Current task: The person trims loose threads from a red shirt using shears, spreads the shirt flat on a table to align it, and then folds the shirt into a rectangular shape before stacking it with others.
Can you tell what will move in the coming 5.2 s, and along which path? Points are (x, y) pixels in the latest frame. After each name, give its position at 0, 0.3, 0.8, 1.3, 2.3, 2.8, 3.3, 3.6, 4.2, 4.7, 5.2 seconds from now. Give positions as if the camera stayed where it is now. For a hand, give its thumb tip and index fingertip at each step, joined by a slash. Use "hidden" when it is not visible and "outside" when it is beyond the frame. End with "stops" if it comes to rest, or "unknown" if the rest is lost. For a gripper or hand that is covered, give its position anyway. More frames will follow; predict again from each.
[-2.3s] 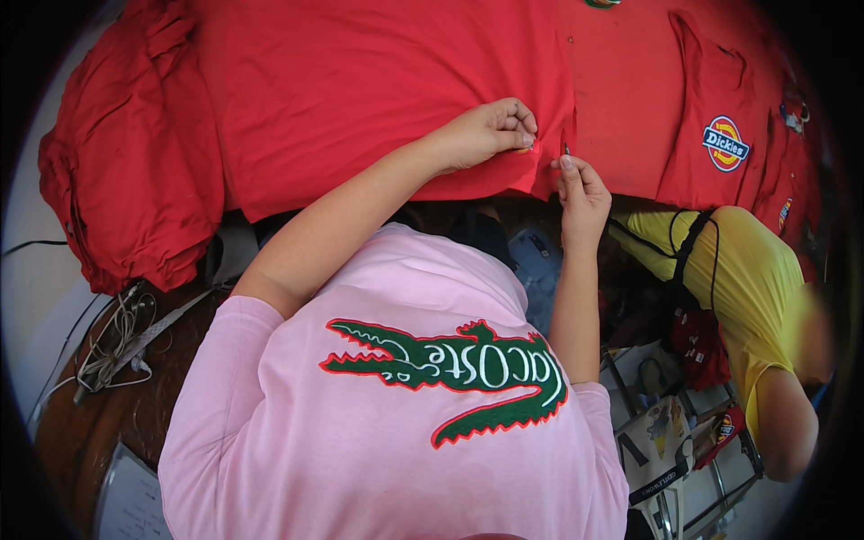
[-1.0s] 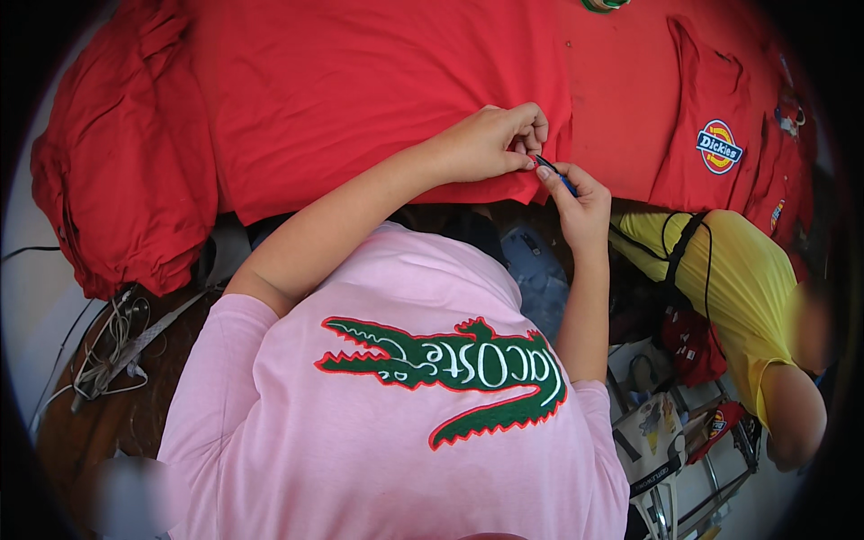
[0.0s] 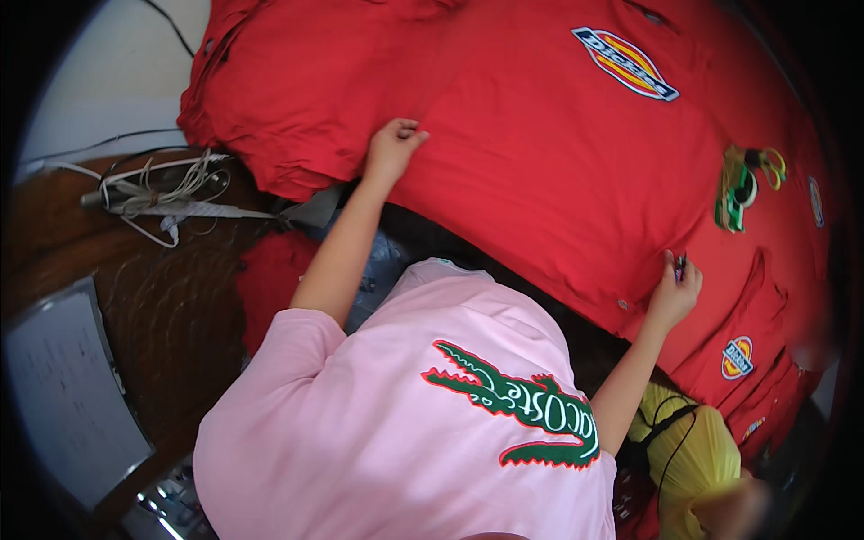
red Dickies tank top: (553, 148) (558, 151) (546, 205) (569, 201) (571, 229) (569, 256) (516, 352) (505, 321) (528, 393) (598, 207) (611, 159)
blue thread snips: (680, 267) (696, 314) (624, 351) (687, 277) hidden hidden (684, 288) stops
left hand: (423, 131)/(416, 124) (407, 137)/(402, 137) (391, 196)/(384, 196) (483, 126)/(478, 120) (526, 102)/(553, 127) (446, 81)/(499, 132) (376, 297)/(414, 294) (431, 307)/(440, 319) (337, 268)/(401, 315) outside outside
right hand: (673, 255)/(681, 261) (687, 296)/(684, 290) (623, 341)/(620, 356) (665, 278)/(671, 278) (702, 234)/(683, 215) (750, 341)/(736, 306) (645, 400)/(625, 385) (581, 367)/(565, 359) (701, 428)/(669, 416) (831, 258)/(798, 182) (812, 209)/(764, 137)

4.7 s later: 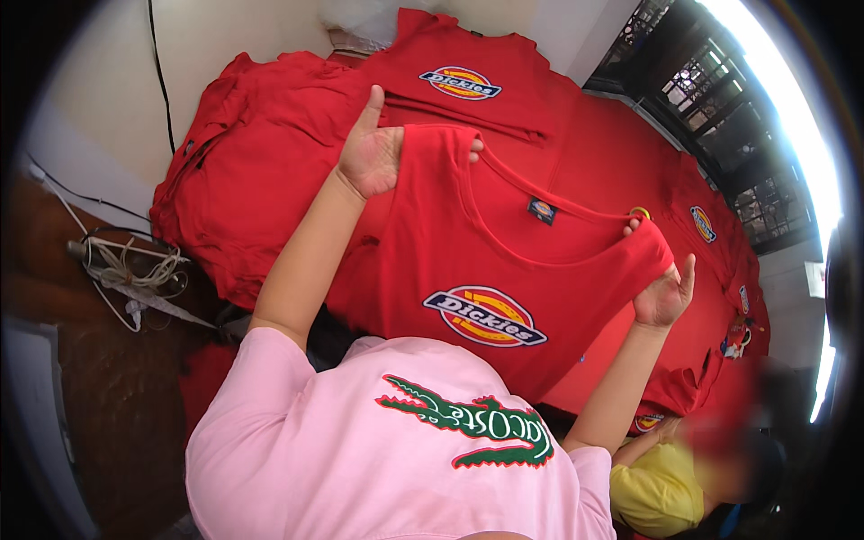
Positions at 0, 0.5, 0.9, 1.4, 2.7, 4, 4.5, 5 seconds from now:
red Dickies tank top: (486, 297) (491, 263) (462, 238) (465, 231) (489, 268) (476, 291) (473, 305) (484, 305)
left hand: (375, 85)/(466, 134) (405, 96)/(490, 134) (501, 232)/(513, 251) (496, 247)/(505, 275) (435, 132)/(460, 131) (382, 242)/(388, 245) (366, 277)/(364, 281) (393, 297)/(386, 294)
right hand: (693, 256)/(645, 223) (666, 235)/(614, 206) (492, 276)/(481, 247) (493, 281)/(481, 251) (648, 226)/(637, 213) (571, 303)/(573, 299) (578, 326)/(577, 328) (439, 304)/(431, 272)

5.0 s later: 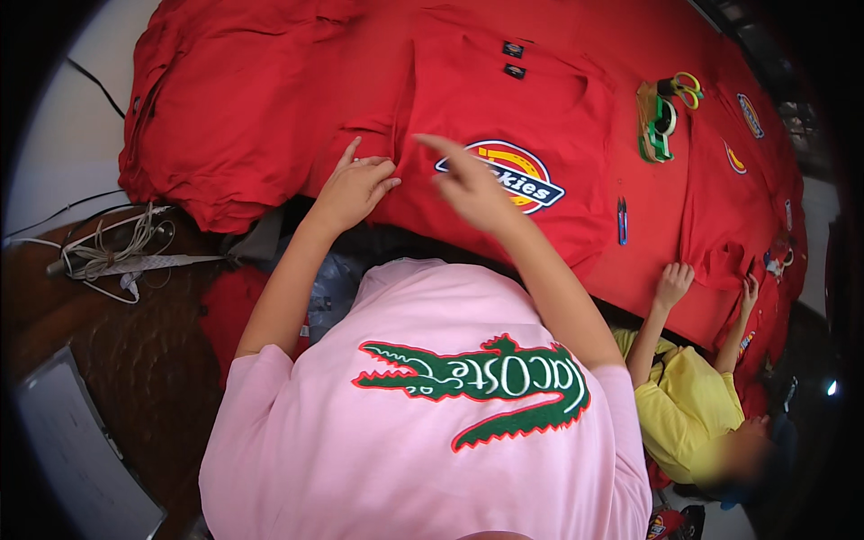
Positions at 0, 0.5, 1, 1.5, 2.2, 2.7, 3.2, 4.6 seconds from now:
blue thread snips: (622, 221) (622, 221) (622, 221) (622, 221) (548, 196) (459, 185) (576, 203) (608, 237)
left hand: (393, 178)/(385, 175) (411, 177)/(407, 171) (424, 172)/(424, 165) (423, 177)/(420, 173) (444, 181)/(442, 180) unknown
right hand: (448, 178)/(433, 141) (465, 172)/(465, 172) (470, 172)/(469, 165) (538, 174)/(544, 151) (558, 191)/(552, 188) (465, 190)/(457, 203) (578, 189)/(572, 187) (580, 241)/(573, 219)

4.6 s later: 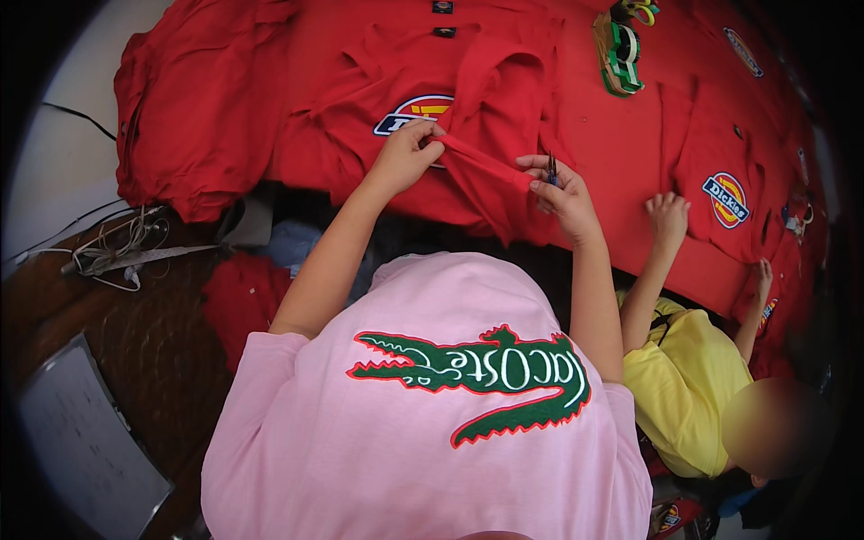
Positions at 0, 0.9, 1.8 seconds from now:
blue thread snips: (552, 173) (519, 206) (522, 205)
left hand: (442, 147)/(445, 141) (507, 184)/(510, 187) (507, 186)/(509, 186)
right hand: (533, 186)/(523, 163) (509, 210)/(515, 209) (516, 206)/(515, 203)

